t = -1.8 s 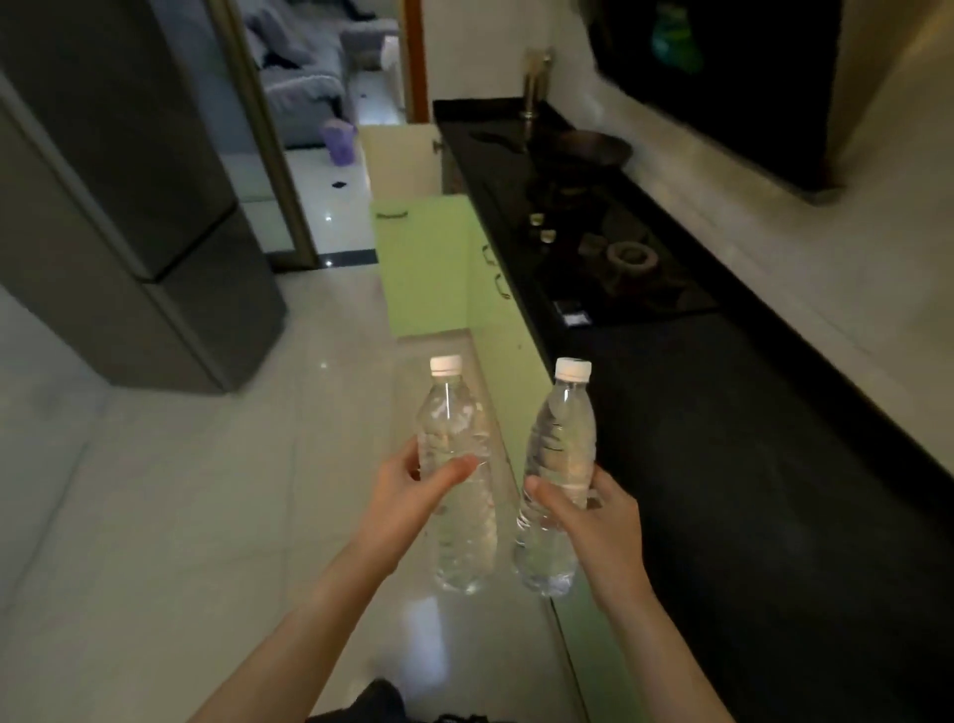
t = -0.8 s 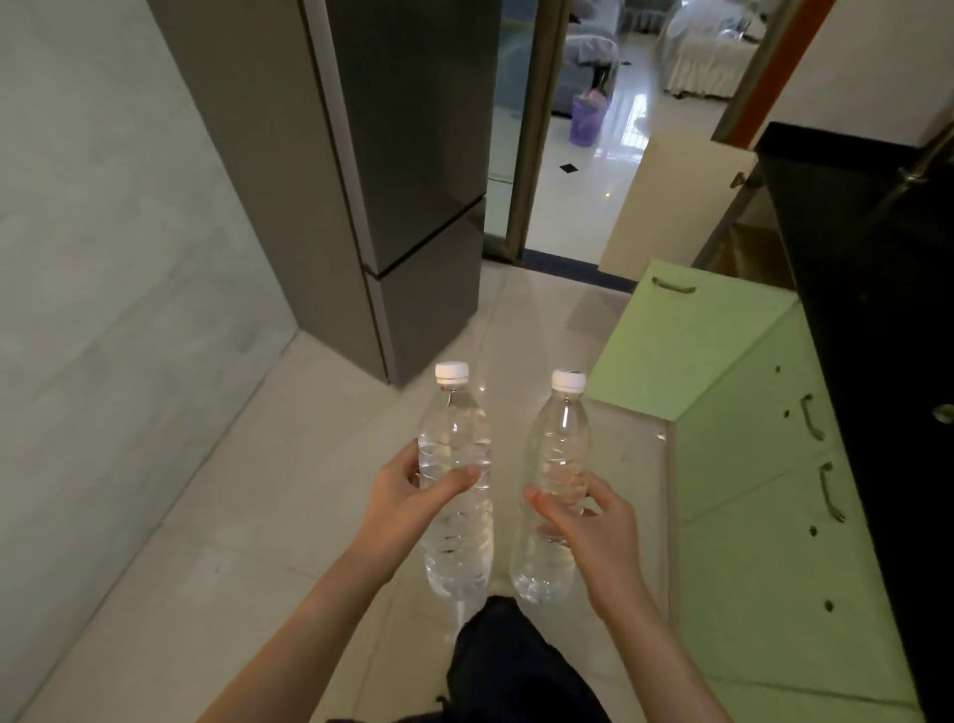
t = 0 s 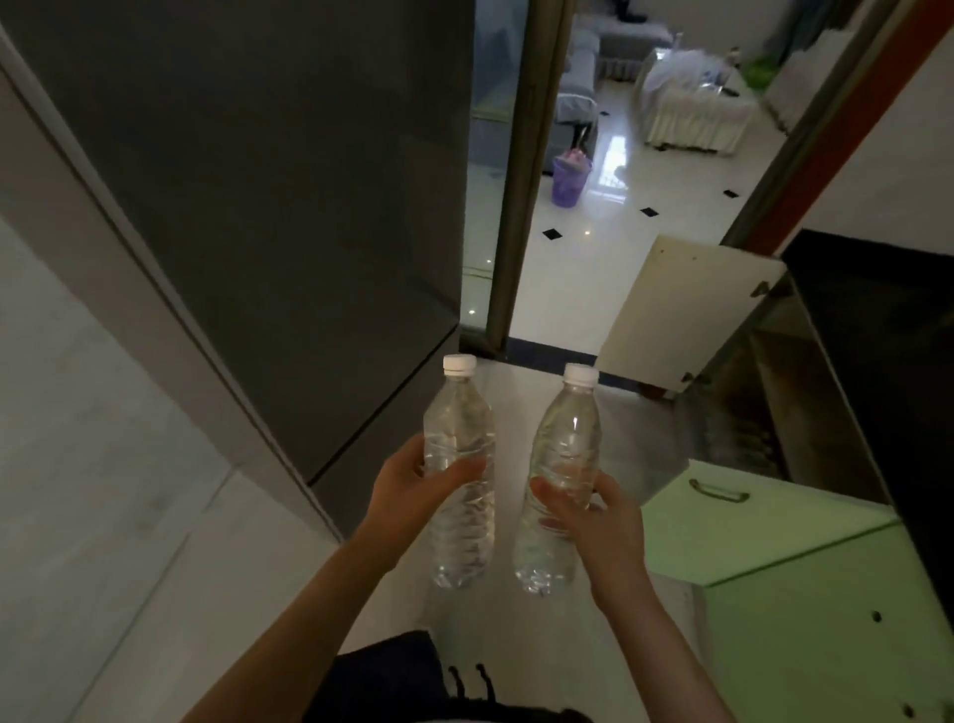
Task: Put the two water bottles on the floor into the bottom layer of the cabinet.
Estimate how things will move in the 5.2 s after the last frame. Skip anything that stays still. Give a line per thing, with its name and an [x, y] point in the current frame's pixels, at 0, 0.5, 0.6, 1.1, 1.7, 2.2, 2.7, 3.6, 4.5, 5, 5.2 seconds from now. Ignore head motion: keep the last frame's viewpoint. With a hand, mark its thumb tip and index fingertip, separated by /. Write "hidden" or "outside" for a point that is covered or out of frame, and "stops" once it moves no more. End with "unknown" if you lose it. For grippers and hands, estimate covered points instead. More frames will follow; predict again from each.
clear water bottle with white cap: [461, 474] [571, 305] [594, 276] [686, 230] [775, 217] [753, 300] [709, 404] [732, 439] [733, 447] [742, 452] [741, 449]
clear water bottle with white cap: [559, 480] [634, 318] [655, 291] [738, 267] [827, 270] [774, 343] [710, 433] [729, 464] [725, 461] [730, 482] [737, 489]
left hand: [487, 461]/[465, 445] [588, 297]/[576, 287] [607, 271]/[598, 256] [698, 234]/[693, 218] [783, 228]/[783, 224] [755, 315]/[759, 310] [718, 412]/[717, 413] [749, 445]/[753, 439] [738, 448]/[740, 442] [747, 454]/[747, 449] [744, 452]/[754, 445]
right hand: [534, 487]/[555, 472] [618, 316]/[628, 313] [640, 290]/[649, 285] [722, 263]/[736, 261] [808, 262]/[825, 268] [761, 332]/[774, 338] [704, 426]/[712, 427] [733, 459]/[733, 460] [730, 455]/[729, 457] [733, 474]/[732, 478] [743, 478]/[739, 487]

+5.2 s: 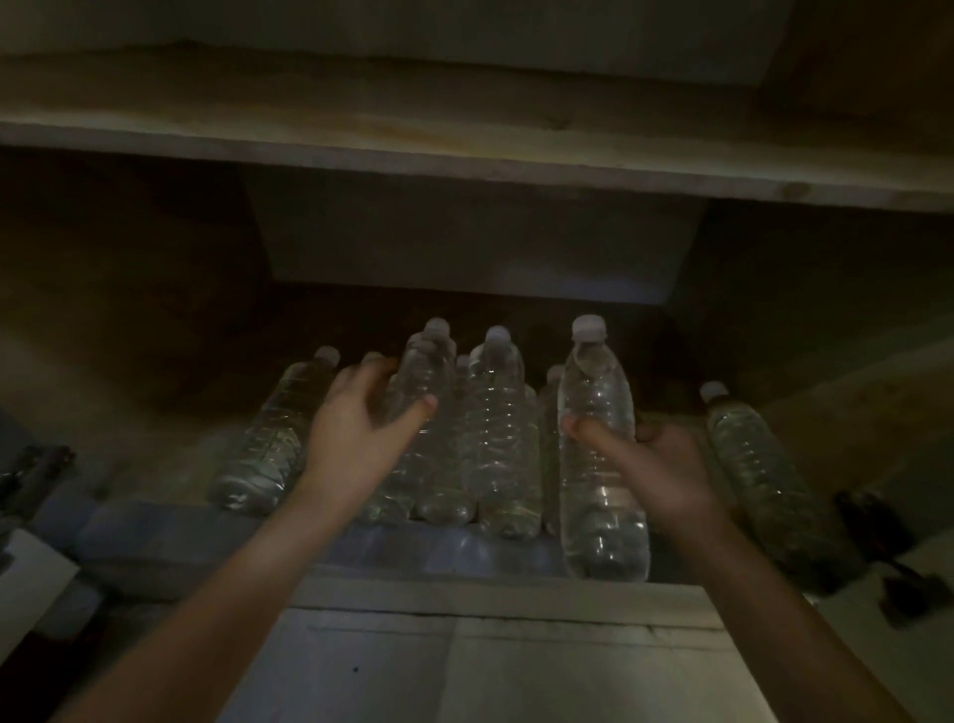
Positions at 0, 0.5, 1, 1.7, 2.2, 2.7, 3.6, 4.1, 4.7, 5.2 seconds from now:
clear water bottle with white cap: [599, 452] [559, 426] [558, 435] [555, 415] [557, 417] [551, 402] stops
clear water bottle with white cap: [763, 477] [763, 477] [763, 477] [763, 477] [763, 477] [744, 465] [665, 477] [668, 454] [465, 405] [309, 416]
left hand: [434, 394]/[403, 361] [492, 456]/[485, 399] [488, 455]/[483, 404] [470, 437]/[471, 399] [472, 436]/[471, 398] [507, 434]/[496, 396] [503, 434]/[494, 396] [443, 445]/[434, 405] [263, 442]/[257, 412] [245, 460]/[231, 439]
right hand: [562, 419]/[575, 442] [519, 395]/[549, 408] [557, 438]/[570, 410] [549, 415]/[560, 400] [553, 413]/[561, 394] [701, 433]/[729, 405] [652, 480]/[678, 465] [649, 461]/[674, 446] [419, 407]/[456, 383] [262, 389]/[291, 415]

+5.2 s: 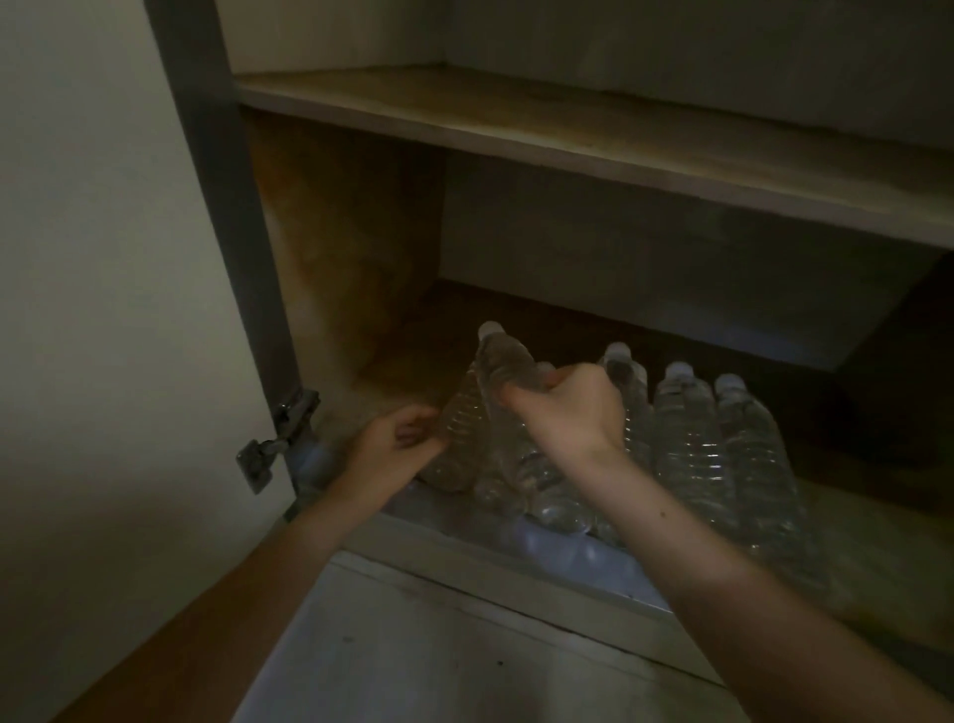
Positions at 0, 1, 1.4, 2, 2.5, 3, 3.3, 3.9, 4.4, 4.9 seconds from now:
clear water bottle with white cap: [516, 413] [493, 410] [483, 407] [483, 404] [493, 395] [516, 397] [523, 393] [546, 398] [584, 413] [588, 420]
left hand: [446, 439]/[442, 417] [455, 436]/[451, 403] [443, 442]/[450, 407] [440, 441]/[444, 404] [442, 440]/[448, 404] [508, 387]/[491, 356] [524, 396]/[495, 369] [537, 405]/[515, 405] [575, 419]/[553, 414] [587, 479]/[553, 395]
right hand: [503, 381]/[525, 410] [490, 383]/[520, 358] [477, 437]/[491, 400] [481, 445]/[496, 384] [541, 410]/[555, 356] [697, 443]/[696, 404] [702, 460]/[705, 422] [705, 462]/[707, 428] [703, 462]/[704, 426] [620, 483]/[635, 407]

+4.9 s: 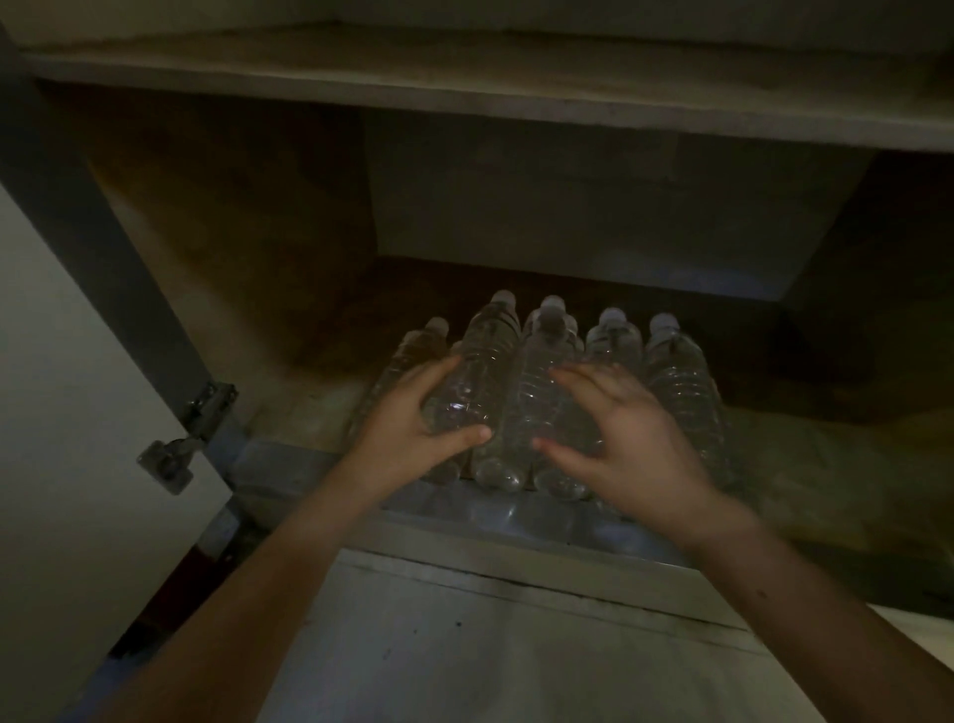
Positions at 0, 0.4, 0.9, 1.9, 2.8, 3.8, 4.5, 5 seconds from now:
left hand: [502, 435]/[469, 356] [502, 430]/[467, 351] [559, 439]/[543, 354] [623, 480]/[599, 398] [624, 491]/[589, 398] [579, 447]/[566, 390] outside unknown
right hand: [533, 434]/[547, 356] [537, 429]/[543, 361] [631, 459]/[636, 379] [674, 489]/[718, 400] [681, 507]/[727, 440] [652, 462]/[657, 411] outside unknown

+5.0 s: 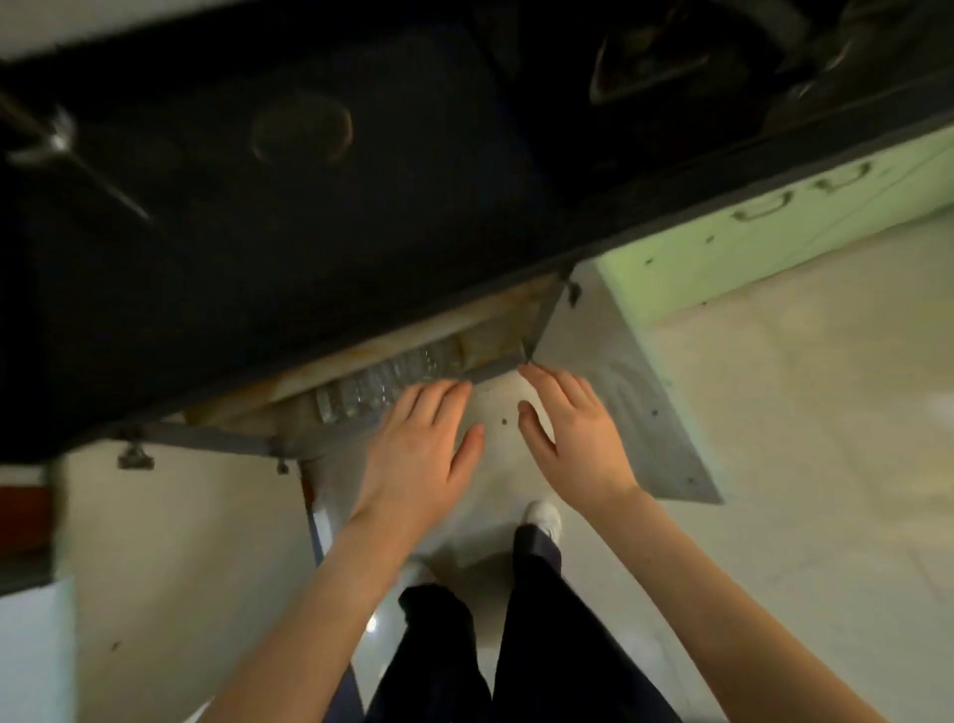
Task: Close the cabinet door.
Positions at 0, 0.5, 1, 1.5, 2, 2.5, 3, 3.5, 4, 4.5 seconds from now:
light green cabinet door with handle: [634, 388] [634, 388] [607, 437] [548, 434] [472, 374] [463, 358] [465, 353] stops
left hand: [478, 420]/[462, 386] [551, 360]/[541, 301] [518, 279]/[532, 256] [479, 278]/[505, 254] [479, 279]/[505, 253] [479, 279]/[505, 253] [479, 278]/[506, 255] [416, 236]/[458, 194] [348, 305]/[360, 254] [186, 472]/[156, 431]
right hand: [523, 403]/[522, 373] [658, 370]/[683, 296] [636, 384]/[661, 357] [561, 385]/[581, 346] [474, 322]/[528, 307] [452, 321]/[507, 299] [461, 320]/[507, 298] [496, 275]/[544, 225] [414, 285]/[439, 243] [288, 350]/[270, 299]

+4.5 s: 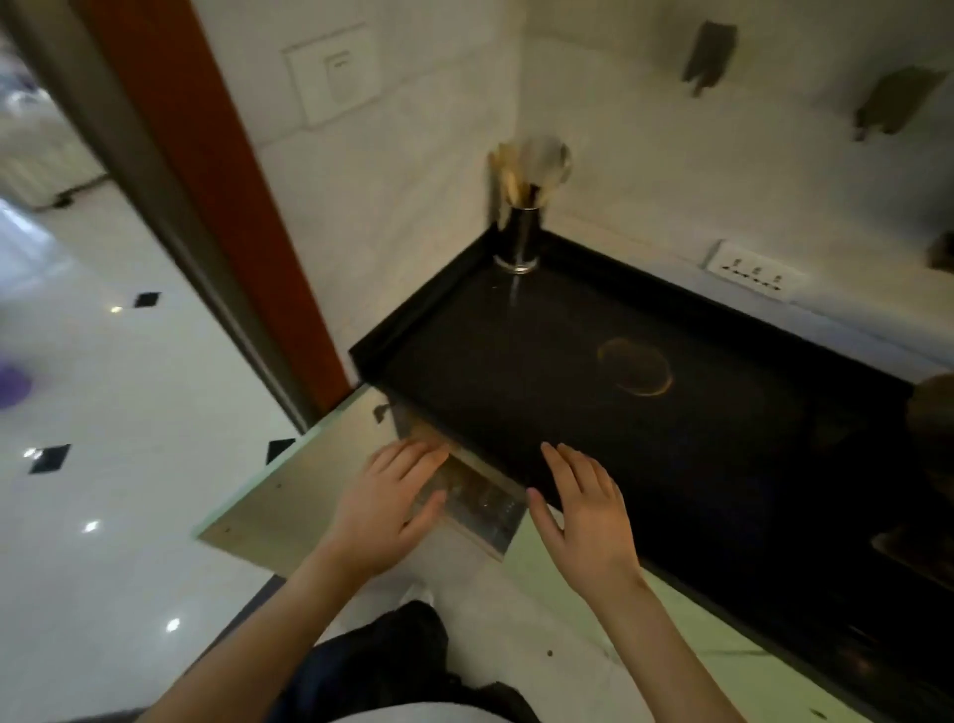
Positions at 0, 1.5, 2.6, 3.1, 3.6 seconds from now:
light green cabinet door with handle: [306, 492] [331, 452] [434, 454] [435, 437] [434, 439]
left hand: [442, 488]/[445, 452] [311, 474]/[311, 472] [452, 477]/[434, 465] [471, 456]/[453, 445] [473, 460]/[456, 443]
right hand: [534, 490]/[548, 453] [439, 424]/[426, 401] [469, 439]/[454, 411] stops

